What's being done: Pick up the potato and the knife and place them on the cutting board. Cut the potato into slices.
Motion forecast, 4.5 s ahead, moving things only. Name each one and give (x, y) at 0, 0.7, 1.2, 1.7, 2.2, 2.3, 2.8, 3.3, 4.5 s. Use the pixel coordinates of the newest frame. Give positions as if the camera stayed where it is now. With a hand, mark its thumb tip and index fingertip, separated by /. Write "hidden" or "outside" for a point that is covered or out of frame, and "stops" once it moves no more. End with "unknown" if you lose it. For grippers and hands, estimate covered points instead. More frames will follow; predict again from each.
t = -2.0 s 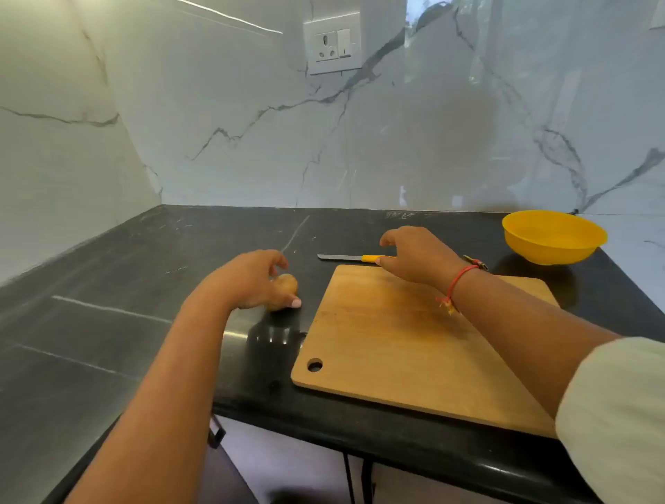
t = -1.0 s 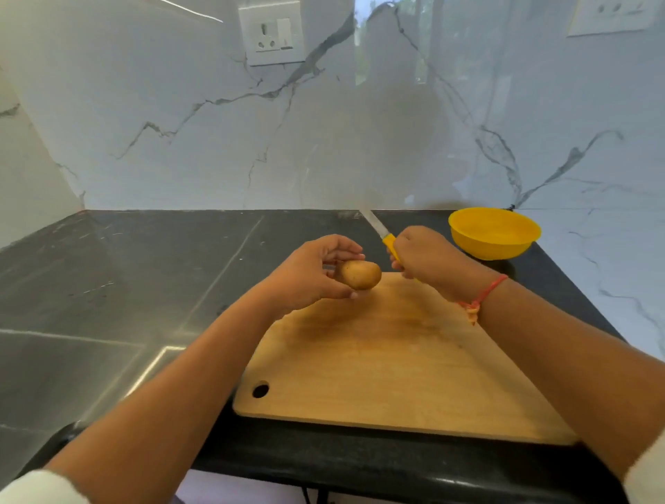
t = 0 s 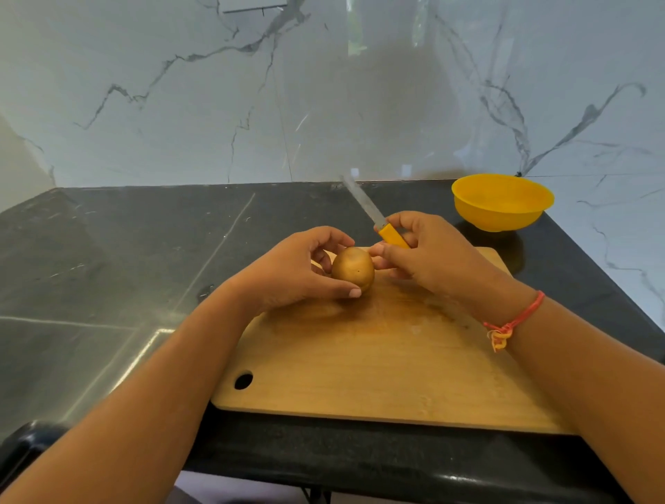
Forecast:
small brown potato: (353, 269) (349, 267) (350, 250) (350, 258) stops
yellow-handled knife: (381, 224) (375, 252) (387, 238) (383, 250) (386, 242) (386, 256) (385, 263) (383, 263) (364, 247)
left hand: (359, 288)/(357, 245) (357, 291)/(348, 240) (357, 285)/(346, 227) (358, 276)/(349, 237) (362, 272)/(347, 244) (363, 272)/(347, 243) (363, 270)/(345, 245) (365, 271)/(344, 246) (365, 276)/(347, 243)
right hand: (371, 244)/(373, 229) (370, 254)/(367, 258) (369, 248)/(368, 243) (364, 262)/(366, 255) (380, 245)/(378, 261) (376, 256)/(380, 272) (373, 265)/(380, 271) (376, 286)/(383, 276) (373, 281)/(373, 282)

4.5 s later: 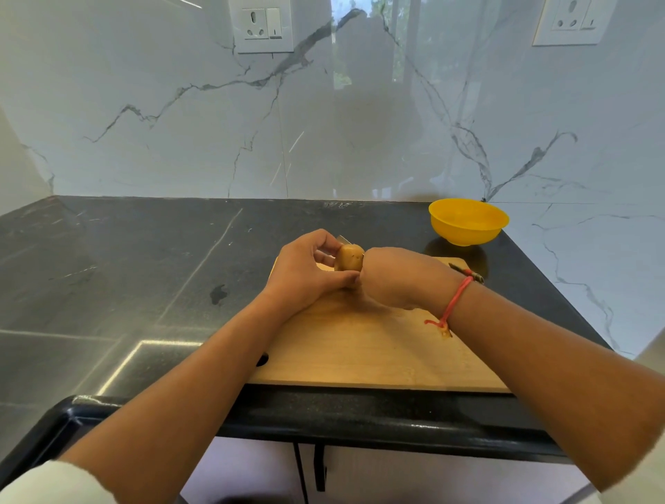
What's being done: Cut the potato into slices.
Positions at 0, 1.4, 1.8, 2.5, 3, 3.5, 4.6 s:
yellow-handled knife: (359, 253) (371, 279) (364, 279) (382, 292) (384, 269) (374, 266) (356, 251)
right hand: (367, 280)/(366, 282) (387, 309)/(380, 305) (366, 289)/(355, 285) (402, 328)/(394, 315) (384, 278)/(383, 282) (372, 285)/(376, 277) (368, 276)/(367, 285)

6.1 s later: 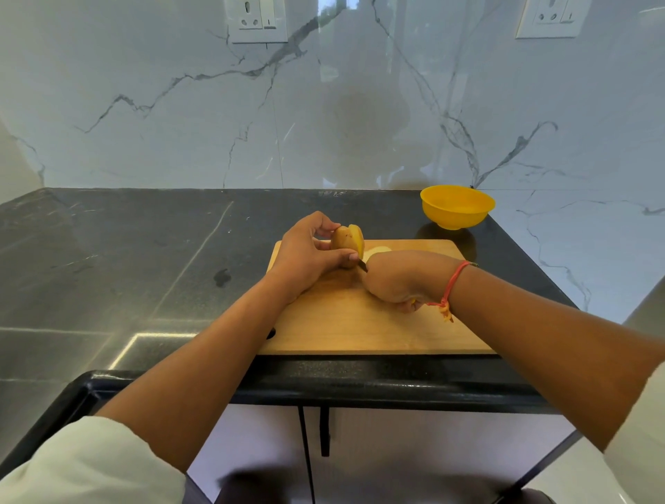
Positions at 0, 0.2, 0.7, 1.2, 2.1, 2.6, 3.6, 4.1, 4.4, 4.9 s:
small brown potato: (346, 242) (342, 242) (339, 238) (335, 246) (335, 245) (320, 259) stops
yellow-handled knife: (365, 268) (370, 269) (383, 271) (365, 249) (360, 250) (388, 243) (358, 232) (354, 234) (350, 257) (343, 259)
stack of round potato slices: (377, 251) (377, 251) (377, 251) (377, 251) (377, 251) (377, 251) (357, 255) stops
left hand: (359, 253)/(339, 229) (357, 252)/(338, 228) (353, 247)/(335, 220) (349, 259)/(330, 233) (348, 256)/(330, 231) (337, 260)/(316, 239) (321, 280)/(322, 244) (329, 273)/(312, 244) stops
right hand: (376, 286)/(378, 289) (397, 305)/(387, 288) (388, 284)/(389, 287) (362, 257)/(369, 265) (353, 253)/(359, 257) (386, 248)/(391, 258) (349, 240)/(350, 243) (355, 240)/(357, 253) (355, 263)/(356, 272) (351, 268)/(351, 265)

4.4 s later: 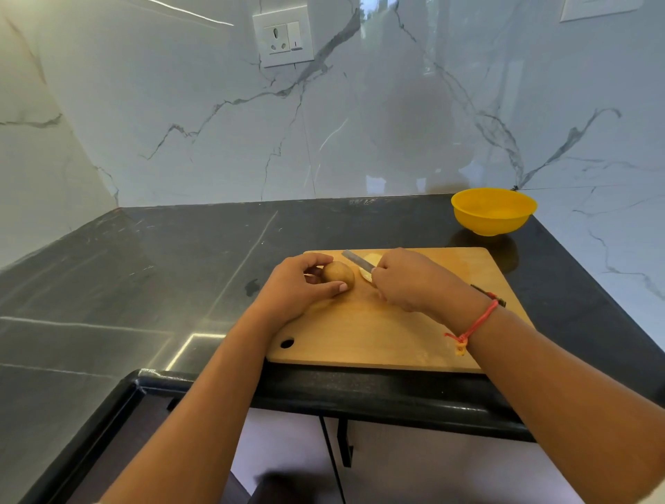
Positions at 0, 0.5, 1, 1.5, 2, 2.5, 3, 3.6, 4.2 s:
yellow-handled knife: (371, 268) (363, 270) (357, 270) (353, 272) (373, 291) (377, 290) (367, 279) (355, 279) (345, 276)
right hand: (375, 274)/(377, 283) (371, 279)/(372, 276) (360, 277)/(365, 275) (353, 281)/(361, 282) (380, 299)/(381, 296) (384, 296)/(379, 295) (364, 276)/(372, 283) (355, 286)/(361, 282) (341, 282)/(351, 284)

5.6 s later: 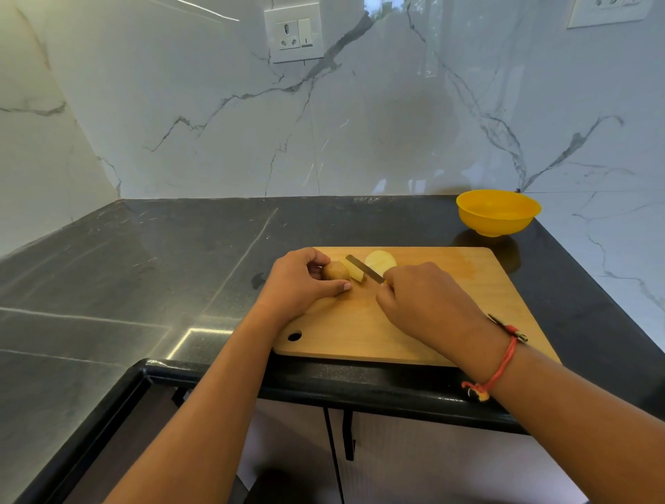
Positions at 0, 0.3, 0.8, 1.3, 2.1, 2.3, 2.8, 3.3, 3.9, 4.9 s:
yellow-handled knife: (379, 279) (360, 275) (356, 275) (347, 272) (349, 274) (350, 276) (378, 298) (385, 290) (357, 280) (340, 276)
left hand: (349, 284)/(331, 261) (348, 284)/(330, 263) (349, 285)/(328, 265) (348, 287)/(329, 268) (349, 291)/(327, 270) (349, 290)/(326, 269) (350, 289)/(327, 266) (344, 288)/(326, 265) (345, 287)/(321, 267) (341, 290)/(324, 273)
right hand: (376, 278)/(383, 290) (355, 274)/(362, 275) (348, 276)/(359, 278) (349, 284)/(355, 281) (348, 284)/(355, 283) (355, 285)/(359, 286) (380, 303)/(382, 307) (379, 292)/(384, 297) (351, 279)/(355, 278) (341, 286)/(349, 286)

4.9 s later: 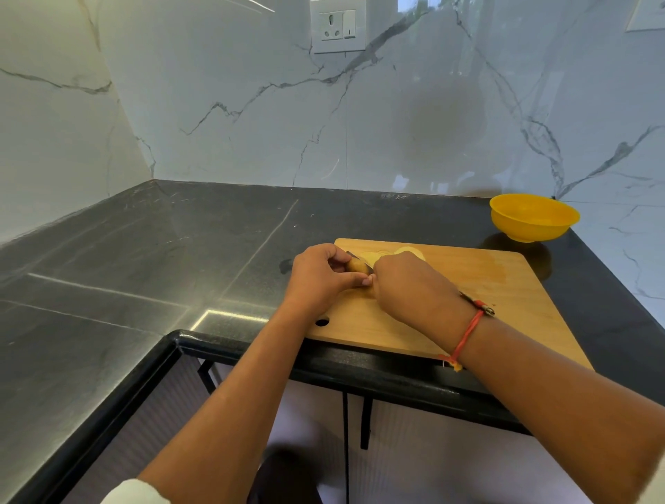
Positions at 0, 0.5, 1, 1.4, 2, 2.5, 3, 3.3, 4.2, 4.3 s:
small brown potato: (357, 267) (358, 265) (355, 261) (353, 264) (354, 267) (358, 268) (354, 285) (350, 278) stops
yellow-handled knife: (369, 267) (373, 274) (387, 284) (392, 281) (406, 285) (409, 282) (402, 282) (385, 279) (364, 267) (363, 265)
left hand: (370, 281)/(353, 263) (372, 281)/(350, 263) (366, 274)/(347, 256) (367, 274)/(347, 254) (369, 274)/(354, 257) (370, 267)/(352, 254) (357, 278)/(343, 260) (365, 286)/(349, 260) stops
right hand: (370, 278)/(377, 278) (373, 280)/(379, 282) (397, 296)/(393, 290) (406, 286)/(399, 287) (400, 282)/(398, 284) (402, 279)/(398, 275) (395, 279)/(390, 276) (382, 275)/(378, 272) (363, 274)/(374, 269) (366, 274)/(374, 267)

